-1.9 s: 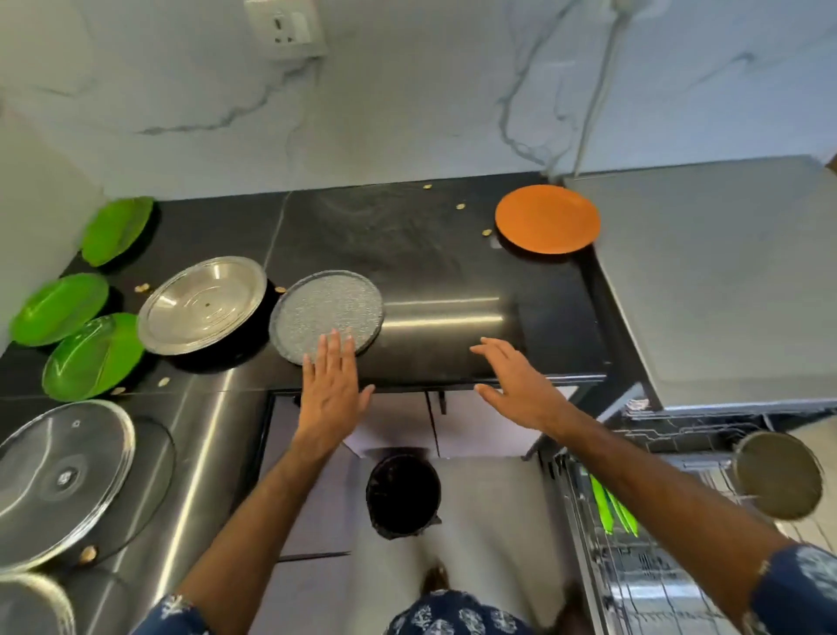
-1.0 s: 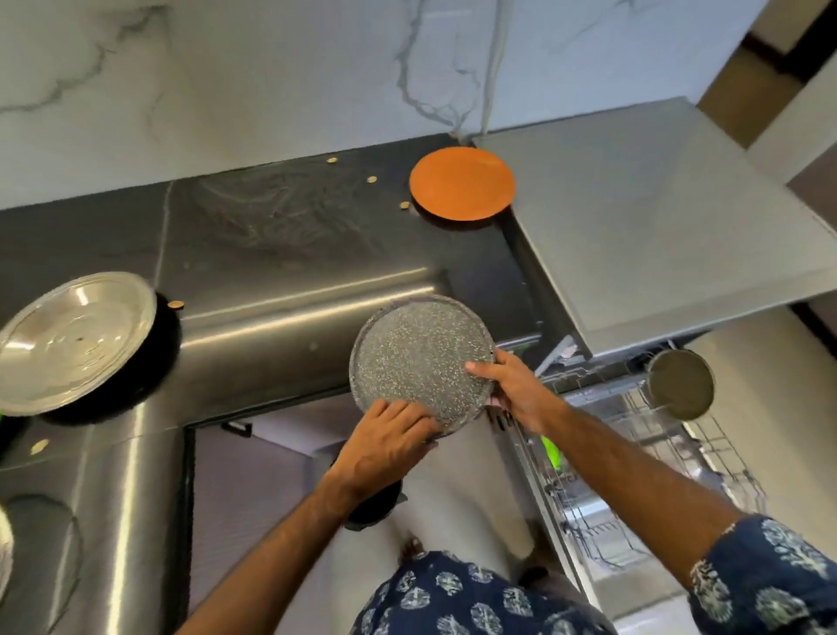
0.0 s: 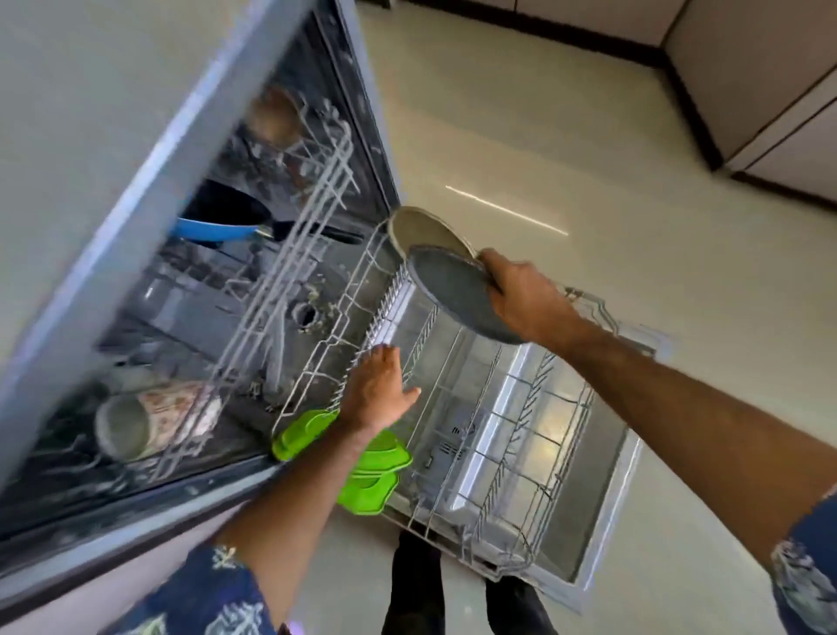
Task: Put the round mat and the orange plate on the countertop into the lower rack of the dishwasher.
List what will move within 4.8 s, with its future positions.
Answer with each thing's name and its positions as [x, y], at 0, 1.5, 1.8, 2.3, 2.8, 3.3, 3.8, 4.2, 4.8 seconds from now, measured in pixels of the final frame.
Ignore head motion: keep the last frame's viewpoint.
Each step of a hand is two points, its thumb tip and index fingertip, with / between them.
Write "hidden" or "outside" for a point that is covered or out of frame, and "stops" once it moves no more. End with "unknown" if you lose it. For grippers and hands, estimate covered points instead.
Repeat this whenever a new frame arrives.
gray speckled round mat: [464, 296] [417, 253] stops
orange plate: outside outside outside outside outside outside [201, 440] [540, 321] [403, 270]
left hand: [419, 390]/[394, 353] [451, 413]/[376, 307] outside outside outside outside outside [399, 437]/[379, 394] [414, 374]/[370, 323]
right hand: [490, 288]/[482, 275] [444, 377]/[440, 281] [80, 623]/[4, 361] unknown

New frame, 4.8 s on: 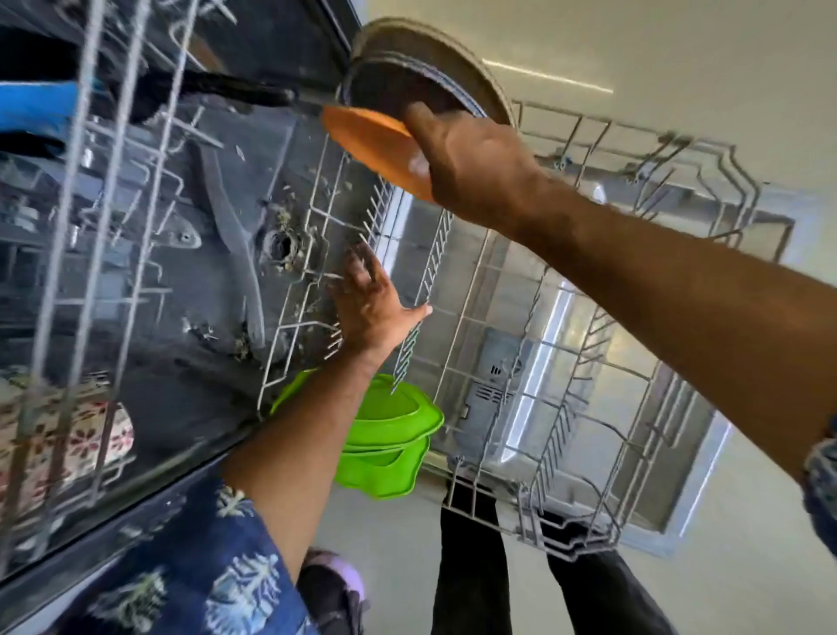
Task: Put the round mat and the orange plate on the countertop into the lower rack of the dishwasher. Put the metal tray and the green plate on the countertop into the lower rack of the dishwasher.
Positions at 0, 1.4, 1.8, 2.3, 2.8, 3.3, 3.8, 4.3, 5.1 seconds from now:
orange plate: [386, 149] [395, 171] stops
round metal tray: outside outside outside outside outside outside outside hidden [422, 247]

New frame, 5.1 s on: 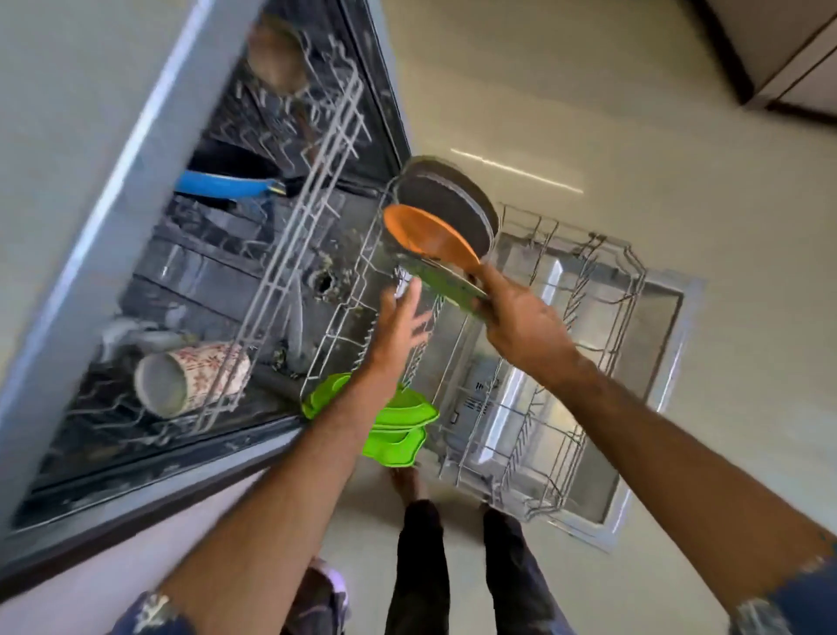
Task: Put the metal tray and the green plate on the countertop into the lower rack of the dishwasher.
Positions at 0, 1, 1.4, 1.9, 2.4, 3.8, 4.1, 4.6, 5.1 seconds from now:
round metal tray: [441, 279] [407, 259] [407, 258] [415, 268] stops
left hand: [416, 284]/[412, 284] [382, 237]/[385, 235] [392, 239]/[400, 244] [416, 319]/[401, 288] outside/[239, 565] outside outside outside outside
right hand: [475, 297]/[468, 267] [432, 252]/[419, 232] [436, 257]/[424, 243] [475, 308]/[466, 253] outside/[305, 472] outside outside outside unknown

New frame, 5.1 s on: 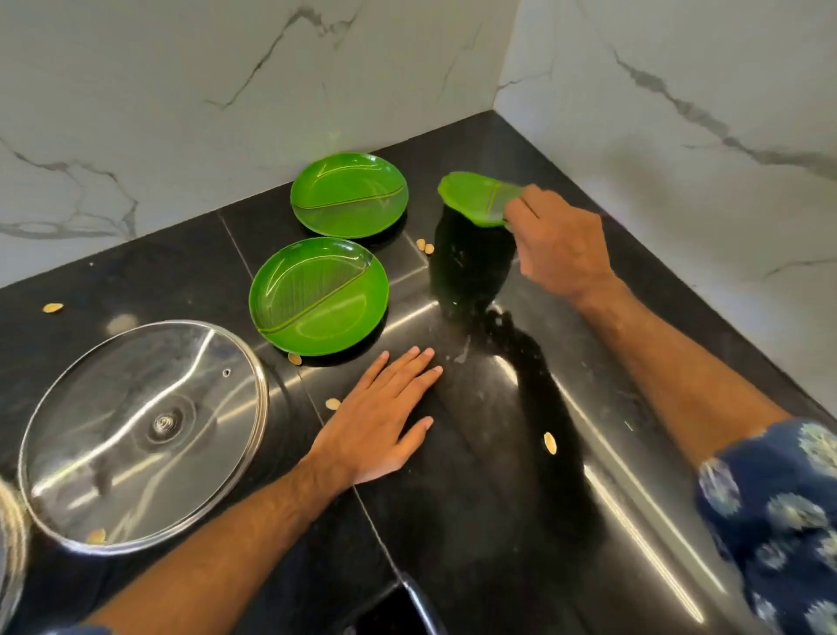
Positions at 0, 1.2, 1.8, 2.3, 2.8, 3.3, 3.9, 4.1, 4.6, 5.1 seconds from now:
green leaf-shaped plate: [484, 198] hidden outside outside outside outside outside stops
left hand: [430, 416]/[436, 364] outside outside outside outside outside outside outside outside outside

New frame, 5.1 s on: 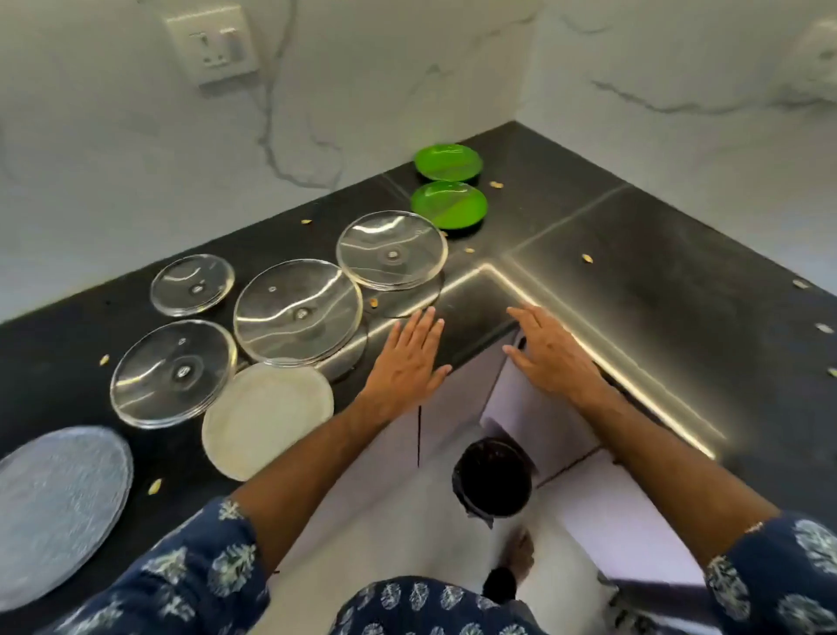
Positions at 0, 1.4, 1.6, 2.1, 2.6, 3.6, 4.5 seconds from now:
round green plate: [449, 204] [466, 214] [474, 220] [581, 282] [729, 628] outside outside
left hand: [447, 364]/[434, 322] [446, 330]/[435, 303] [447, 331]/[436, 304] [509, 311]/[508, 293] [685, 536]/[709, 545] outside outside
right hand: [506, 348]/[513, 309] [482, 234]/[485, 241] [496, 239]/[512, 230] [605, 317]/[600, 289] outside outside outside

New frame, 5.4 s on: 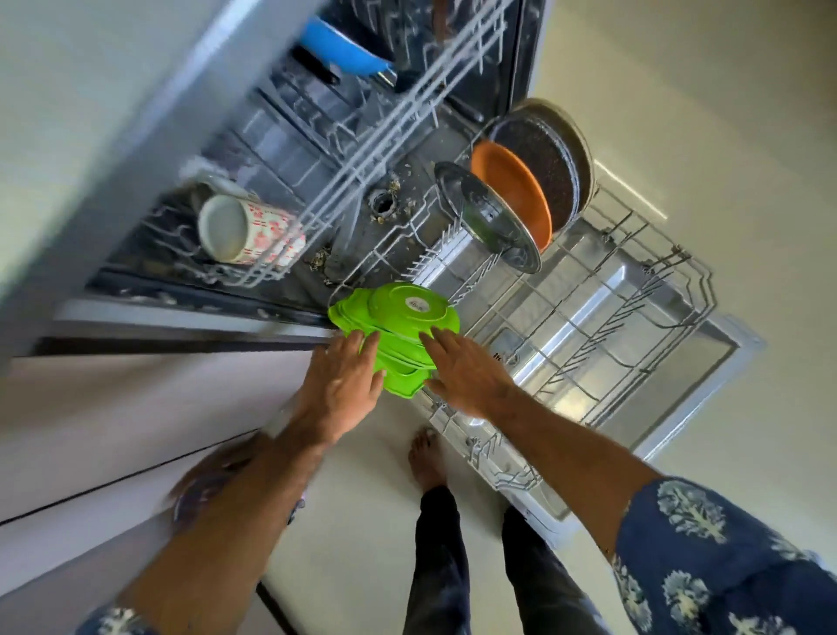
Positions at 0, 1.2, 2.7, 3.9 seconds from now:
left hand: [378, 378]/[367, 343] outside outside outside
right hand: [426, 380]/[425, 330] outside outside outside

